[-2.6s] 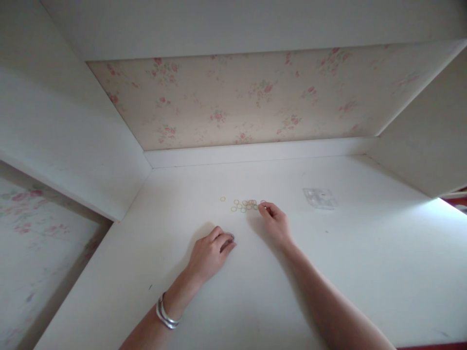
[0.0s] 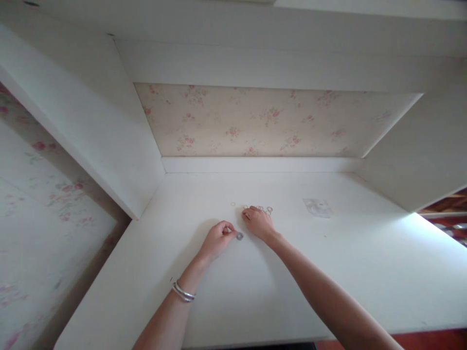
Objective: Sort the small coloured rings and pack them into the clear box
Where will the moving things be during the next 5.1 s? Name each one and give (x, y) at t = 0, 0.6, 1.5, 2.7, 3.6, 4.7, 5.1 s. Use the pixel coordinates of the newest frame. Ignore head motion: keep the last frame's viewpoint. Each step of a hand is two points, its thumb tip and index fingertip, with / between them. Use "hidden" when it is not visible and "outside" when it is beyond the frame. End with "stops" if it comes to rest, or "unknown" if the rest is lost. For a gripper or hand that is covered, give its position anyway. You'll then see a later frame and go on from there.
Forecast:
small yellow ring: (233, 203) (233, 203) (233, 203) (232, 217) hidden hidden hidden
left hand: (237, 232)/(235, 232) (236, 230)/(235, 231) (237, 228)/(235, 229) (233, 218)/(234, 219) (251, 237)/(252, 239) stops
right hand: (245, 215)/(243, 216) (253, 231)/(250, 234) (259, 233)/(254, 235) (272, 217)/(267, 219) (269, 219)/(265, 221) (267, 221)/(263, 223) (265, 222)/(261, 224)

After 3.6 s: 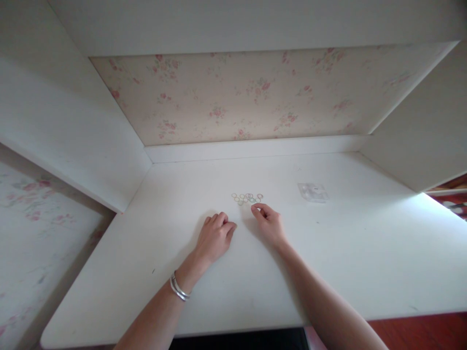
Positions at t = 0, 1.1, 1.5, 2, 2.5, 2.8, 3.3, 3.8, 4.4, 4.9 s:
small yellow ring: (241, 196) (241, 196) (241, 196) (236, 200) (233, 220) (234, 228) stops
left hand: (234, 227)/(236, 229) (235, 230)/(237, 232) (236, 228)/(237, 230) (215, 213)/(218, 212) (212, 211)/(216, 211) (212, 211)/(215, 211) (212, 211)/(216, 212) (212, 211)/(216, 212) (220, 208)/(222, 209) (234, 197)/(234, 198)
right hand: (254, 208)/(252, 210) (252, 210)/(249, 212) (250, 211)/(248, 213) (237, 201)/(236, 202) (234, 217)/(231, 222) (237, 229)/(235, 233) (236, 230)/(234, 233) (233, 228)/(230, 230) (245, 217)/(241, 219) (246, 216)/(241, 218)

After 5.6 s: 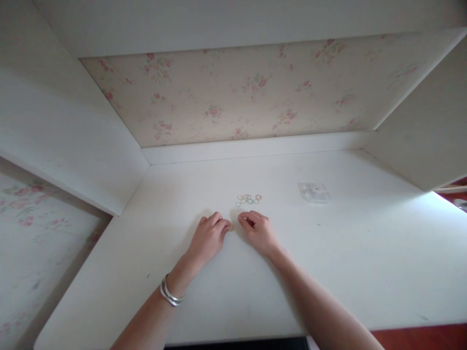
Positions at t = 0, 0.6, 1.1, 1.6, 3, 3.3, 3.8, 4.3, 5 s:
small yellow ring: (240, 197) (240, 197) (240, 197) (240, 197) (228, 228) stops
left hand: (229, 227)/(231, 228) (234, 231)/(233, 232) (233, 231)/(233, 231) (212, 218)/(214, 220) (204, 217)/(207, 218) (204, 217)/(207, 218) (207, 217)/(209, 218) (206, 213)/(207, 213) (206, 212)/(207, 213)
right hand: (242, 218)/(238, 220) (241, 219)/(237, 221) (240, 219)/(236, 221) (244, 214)/(241, 215) (230, 228)/(228, 231) (230, 230)/(229, 232) (242, 222)/(239, 223) (242, 222)/(238, 223) (261, 208)/(259, 197)

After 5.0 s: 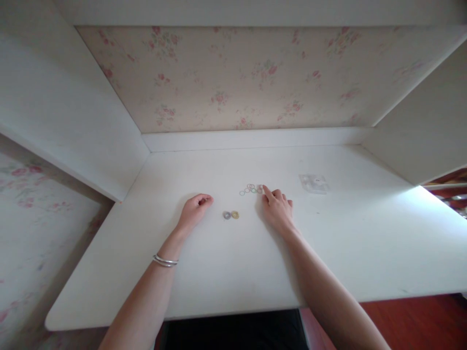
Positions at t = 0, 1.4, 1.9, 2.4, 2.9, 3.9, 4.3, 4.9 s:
small pink ring: (260, 188) (244, 209) (242, 215) (242, 215) (242, 215) (242, 215) hidden hidden
small pink ring: hidden (260, 194) (260, 194) (260, 194) (249, 207) (243, 214) stops
small pink ring: hidden (247, 190) (247, 190) (247, 190) (247, 190) (247, 190) (249, 188) (246, 207)
left hand: (212, 199)/(212, 200) (212, 199)/(213, 200) (212, 199)/(212, 200) (212, 199)/(213, 200) (212, 199)/(213, 200) (236, 200)/(236, 201) (251, 190)/(251, 192) (246, 207)/(248, 210)
right hand: (265, 197)/(263, 186) (248, 211)/(243, 212) (247, 216)/(242, 217) (263, 201)/(261, 199) (252, 209)/(248, 210) (267, 198)/(263, 196) (266, 200)/(262, 197) (267, 199)/(263, 201)

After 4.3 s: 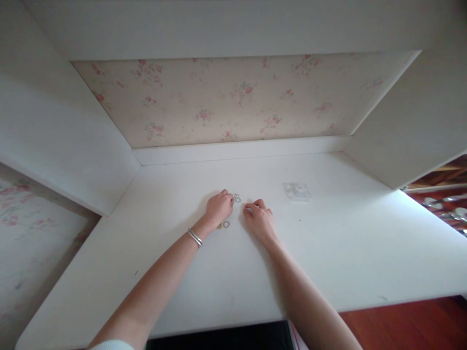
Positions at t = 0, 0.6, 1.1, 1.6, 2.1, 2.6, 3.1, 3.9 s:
small pink ring: (233, 198) (228, 217) (229, 224) (226, 224) hidden hidden hidden hidden
small pink ring: (244, 206) (245, 206) (245, 206) (244, 207) (226, 224) stops
left hand: (233, 200)/(234, 202) (227, 217)/(229, 220) (226, 224)/(229, 227) (202, 212)/(203, 213) (197, 209)/(200, 210) (212, 206)/(214, 207) (233, 196)/(232, 198) (234, 195)/(234, 199)
right hand: (247, 210)/(245, 207) (248, 209)/(246, 210) (248, 208)/(246, 209) (245, 210)/(242, 212) (228, 223)/(224, 225) (239, 211)/(237, 212) stops

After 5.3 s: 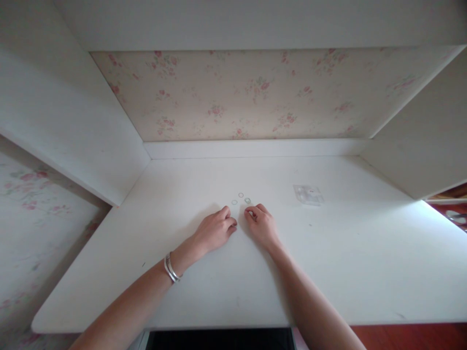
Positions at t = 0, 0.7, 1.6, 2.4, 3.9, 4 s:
small pink ring: (241, 194) (240, 196) (232, 224) stops
small green ring: (234, 202) (234, 202) (234, 202) (234, 205) (241, 223) (241, 223)
left hand: (236, 227)/(234, 228) (210, 211)/(211, 213) (209, 212)/(211, 214) (209, 212)/(212, 214) (244, 203)/(245, 204) (247, 202)/(248, 202)
right hand: (248, 212)/(244, 213) (241, 203)/(239, 197) (235, 224)/(232, 224) (235, 206)/(233, 207) (260, 207)/(256, 208) (260, 207)/(256, 208)

